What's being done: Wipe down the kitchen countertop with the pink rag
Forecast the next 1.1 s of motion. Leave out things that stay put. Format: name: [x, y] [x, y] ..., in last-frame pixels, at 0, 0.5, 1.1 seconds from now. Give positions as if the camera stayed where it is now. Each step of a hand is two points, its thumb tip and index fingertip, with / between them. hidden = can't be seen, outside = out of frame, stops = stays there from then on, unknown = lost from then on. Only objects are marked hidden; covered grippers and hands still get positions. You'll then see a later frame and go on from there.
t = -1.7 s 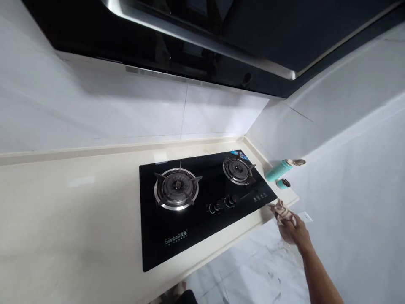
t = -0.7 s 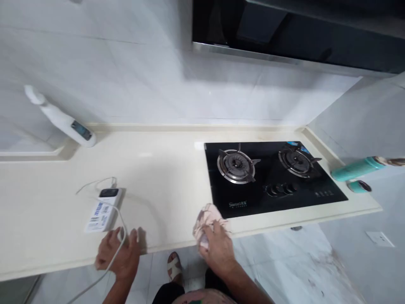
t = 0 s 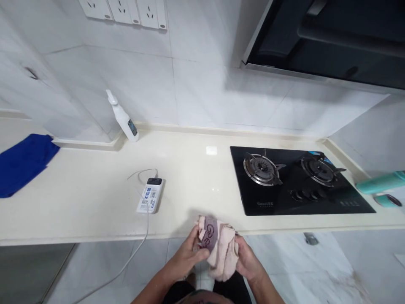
pink rag with purple band: [218, 246] [220, 252] [225, 222]
left hand: [208, 249]/[207, 226] [218, 243]/[211, 237] [208, 222]/[201, 209]
right hand: [230, 236]/[217, 239] [234, 253]/[223, 236] [253, 220]/[254, 216]

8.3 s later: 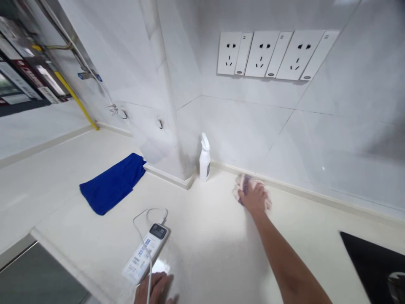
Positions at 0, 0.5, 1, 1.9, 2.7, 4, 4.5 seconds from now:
pink rag with purple band: [251, 193] [198, 279] [246, 209] [233, 190] [199, 214] hidden outside
right hand: [239, 190]/[249, 184] outside/[176, 273] [242, 213]/[244, 202] [224, 187]/[228, 182] [181, 228]/[181, 214] unknown

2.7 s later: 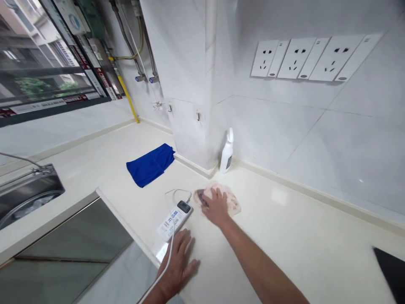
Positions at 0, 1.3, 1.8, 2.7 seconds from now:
pink rag with purple band: [218, 199] hidden [221, 277] [352, 278]
left hand: [193, 260]/[192, 238] [192, 260]/[194, 250] [192, 257]/[194, 246] [191, 253]/[194, 241]

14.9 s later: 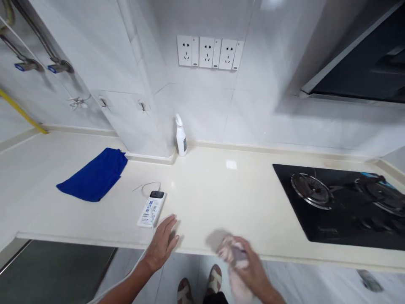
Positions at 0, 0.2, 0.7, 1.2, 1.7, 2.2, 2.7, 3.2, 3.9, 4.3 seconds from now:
pink rag with purple band: [235, 260] [279, 239] [183, 244] [239, 259] [270, 231] [231, 186] [168, 189] [148, 250] [200, 217] [204, 211]
white power bank with cable: [152, 209] [152, 209] [152, 209] [152, 210] [152, 209] [145, 222] [94, 275] outside [126, 230] [140, 206]
left hand: [175, 235]/[177, 220] [171, 252]/[176, 238] [133, 247]/[118, 240] [154, 224]/[137, 216] [156, 221]/[140, 219] [147, 235]/[135, 234] [100, 291]/[80, 294] outside [126, 246]/[114, 238] [139, 220]/[129, 215]
right hand: [235, 262]/[233, 239] [279, 234]/[282, 224] [171, 267]/[168, 244] [238, 271]/[228, 247] [267, 225]/[276, 218] [222, 185]/[226, 177] [159, 196]/[158, 187] [146, 269]/[131, 261] [211, 204]/[209, 197] [194, 219]/[198, 204]

